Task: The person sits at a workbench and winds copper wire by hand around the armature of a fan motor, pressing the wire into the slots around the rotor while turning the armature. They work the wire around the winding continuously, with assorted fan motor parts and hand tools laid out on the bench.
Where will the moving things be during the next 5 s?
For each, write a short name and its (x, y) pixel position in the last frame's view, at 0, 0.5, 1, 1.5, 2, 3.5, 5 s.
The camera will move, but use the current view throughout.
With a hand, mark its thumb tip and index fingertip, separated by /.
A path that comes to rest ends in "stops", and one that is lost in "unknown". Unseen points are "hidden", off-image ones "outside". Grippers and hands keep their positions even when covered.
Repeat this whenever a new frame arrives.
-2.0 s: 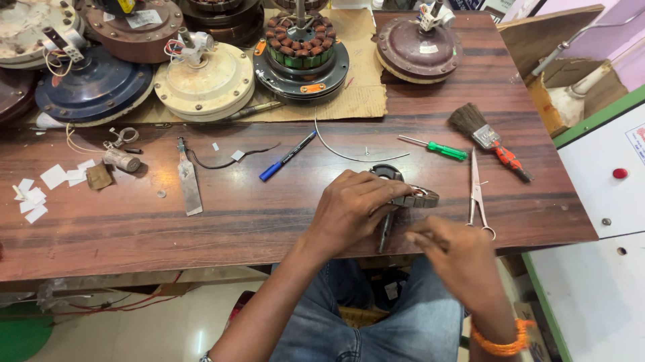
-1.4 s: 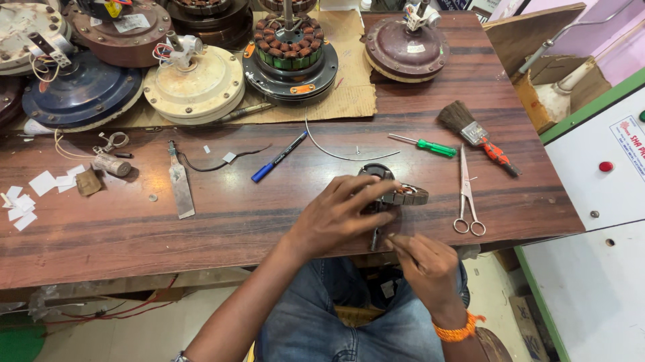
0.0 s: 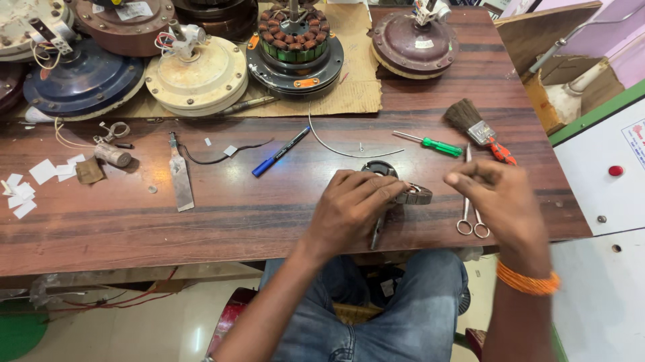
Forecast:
thin copper wire: (433, 182) (409, 222) (395, 229) (402, 220) (398, 175) (416, 210) (384, 218)
left hand: (388, 203)/(403, 182) (390, 207)/(401, 184) (390, 236)/(405, 213) (386, 221)/(380, 216) (387, 203)/(383, 208) (389, 205)/(403, 173) (377, 209)/(404, 185)
right hand: (450, 179)/(451, 181) (415, 229)/(421, 226) (400, 237)/(397, 229) (414, 222)/(418, 217) (403, 168)/(405, 168) (419, 219)/(421, 211) (392, 240)/(384, 224)

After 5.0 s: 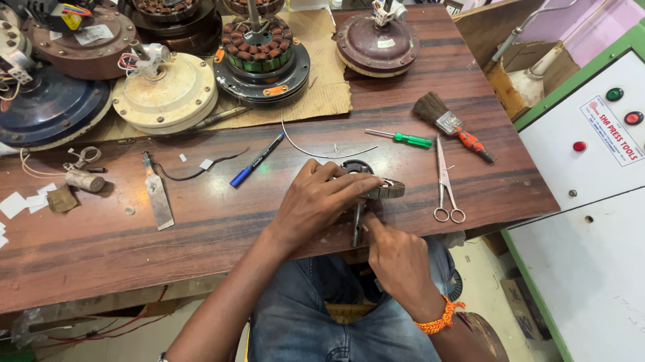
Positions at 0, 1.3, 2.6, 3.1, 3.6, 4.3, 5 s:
thin copper wire: (367, 214) (377, 167) (389, 203) (388, 196) (373, 206) (371, 220) (372, 167)
left hand: (358, 206)/(381, 180) (366, 194)/(359, 201) (371, 194)/(380, 168) (375, 194)/(381, 169) (360, 214)/(384, 189) (349, 213)/(351, 202) (357, 209)/(347, 206)
right hand: (377, 235)/(368, 220) (381, 161)/(383, 160) (393, 206)/(398, 200) (403, 207)/(391, 199) (387, 220)/(373, 206) (380, 239)/(376, 226) (382, 160)/(380, 156)

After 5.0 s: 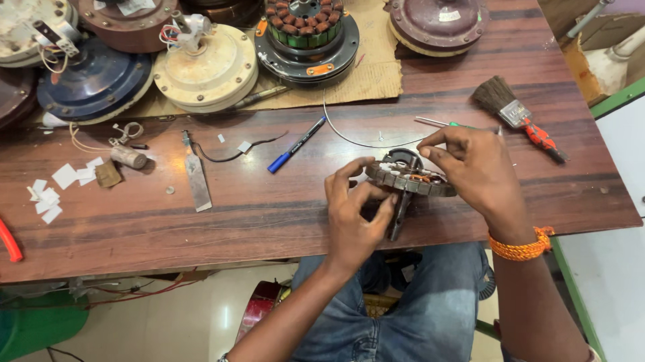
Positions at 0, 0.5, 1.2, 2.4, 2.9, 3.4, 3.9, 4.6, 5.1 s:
thin copper wire: (418, 159) (440, 183) (408, 207) (405, 167) (430, 164) (438, 195) (408, 213) (416, 191) (424, 161)
left hand: (397, 203)/(387, 199) (400, 200)/(419, 158) (403, 195)/(416, 172) (396, 202)/(396, 206) (400, 195)/(387, 198) (401, 196)/(421, 167) (403, 212)/(432, 178) (407, 204)/(400, 202) (414, 188)/(406, 193)
right hand: (429, 152)/(427, 146) (454, 183)/(451, 179) (416, 217)/(415, 212) (410, 160)/(411, 154) (437, 158)/(441, 159) (451, 200)/(452, 195) (415, 221)/(414, 215) (426, 184)/(434, 180) (430, 156)/(431, 160)

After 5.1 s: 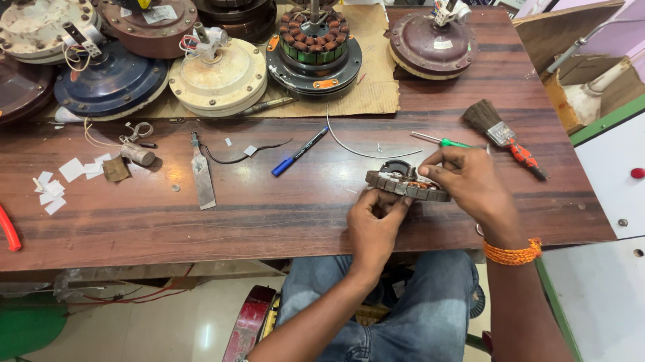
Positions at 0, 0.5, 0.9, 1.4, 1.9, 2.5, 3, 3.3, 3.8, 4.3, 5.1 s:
thin copper wire: (417, 174) (442, 187) (411, 214) (413, 236) (406, 186) (438, 178) (426, 213) (424, 217) (425, 219) (405, 179) (405, 178)
left hand: (408, 199)/(401, 204) (403, 203)/(424, 167) (406, 204)/(426, 168) (399, 225)/(401, 213) (403, 207)/(397, 210) (406, 204)/(399, 193) (406, 205)/(422, 170) (401, 226)/(426, 205) (405, 216)/(402, 207) (404, 201)/(400, 208) (398, 208)/(392, 210)
right hand: (423, 170)/(424, 174) (455, 186)/(453, 187) (415, 221)/(420, 215) (425, 247)/(427, 234) (412, 171)/(419, 167) (453, 175)/(457, 178) (433, 224)/(432, 213) (427, 226)/(424, 215) (439, 227)/(445, 220) (405, 169)/(409, 170) (408, 169)/(411, 168)

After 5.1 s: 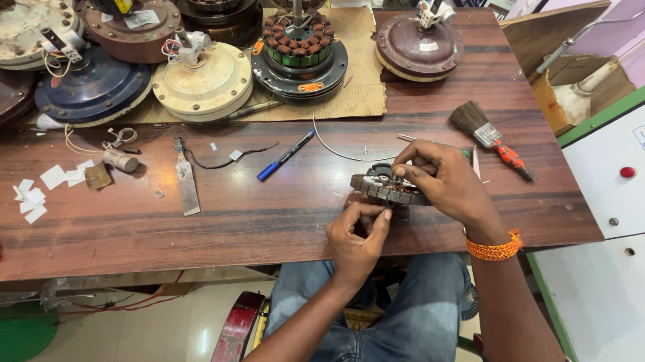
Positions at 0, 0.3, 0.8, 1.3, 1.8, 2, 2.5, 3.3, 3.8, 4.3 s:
thin copper wire: (393, 181) (404, 178) (432, 186) (417, 225) (406, 229) (407, 229) (402, 176) (425, 212) (401, 212) (396, 244)
left hand: (387, 211)/(380, 213) (392, 215)/(385, 220) (392, 215)/(396, 192) (397, 212)/(413, 187) (392, 228)/(399, 216) (392, 226)/(389, 224) (393, 207)/(387, 213) (396, 213)/(411, 182) (387, 203)/(428, 180) (375, 234)/(386, 213)
right hand: (396, 171)/(399, 171) (409, 173)/(410, 173) (449, 186)/(449, 184) (422, 235)/(428, 228) (412, 238)/(411, 231) (420, 242)/(421, 234) (405, 168)/(407, 166) (433, 221)/(437, 215) (409, 222)/(404, 215) (404, 253)/(407, 242)

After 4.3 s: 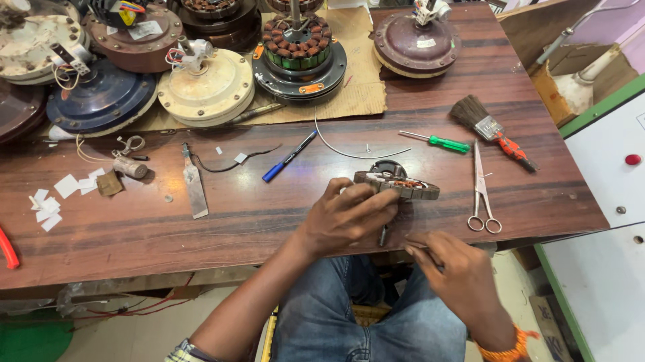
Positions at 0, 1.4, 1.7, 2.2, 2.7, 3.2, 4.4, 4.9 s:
thin copper wire: (401, 239) (440, 194) (426, 209) (409, 222) (402, 241) (405, 224) (436, 168) (434, 214)
left hand: (380, 230)/(390, 209) (399, 202)/(422, 169) (400, 205)/(412, 153) (397, 202)/(412, 168) (392, 235)/(393, 227) (390, 216)/(388, 205) (404, 215)/(404, 193) (398, 203)/(411, 179)
right hand: (410, 248)/(413, 237) (458, 200)/(454, 196) (437, 215)/(441, 205) (413, 232)/(408, 225) (409, 253)/(408, 246) (415, 234)/(419, 228) (449, 161)/(455, 162) (452, 224)/(450, 216)

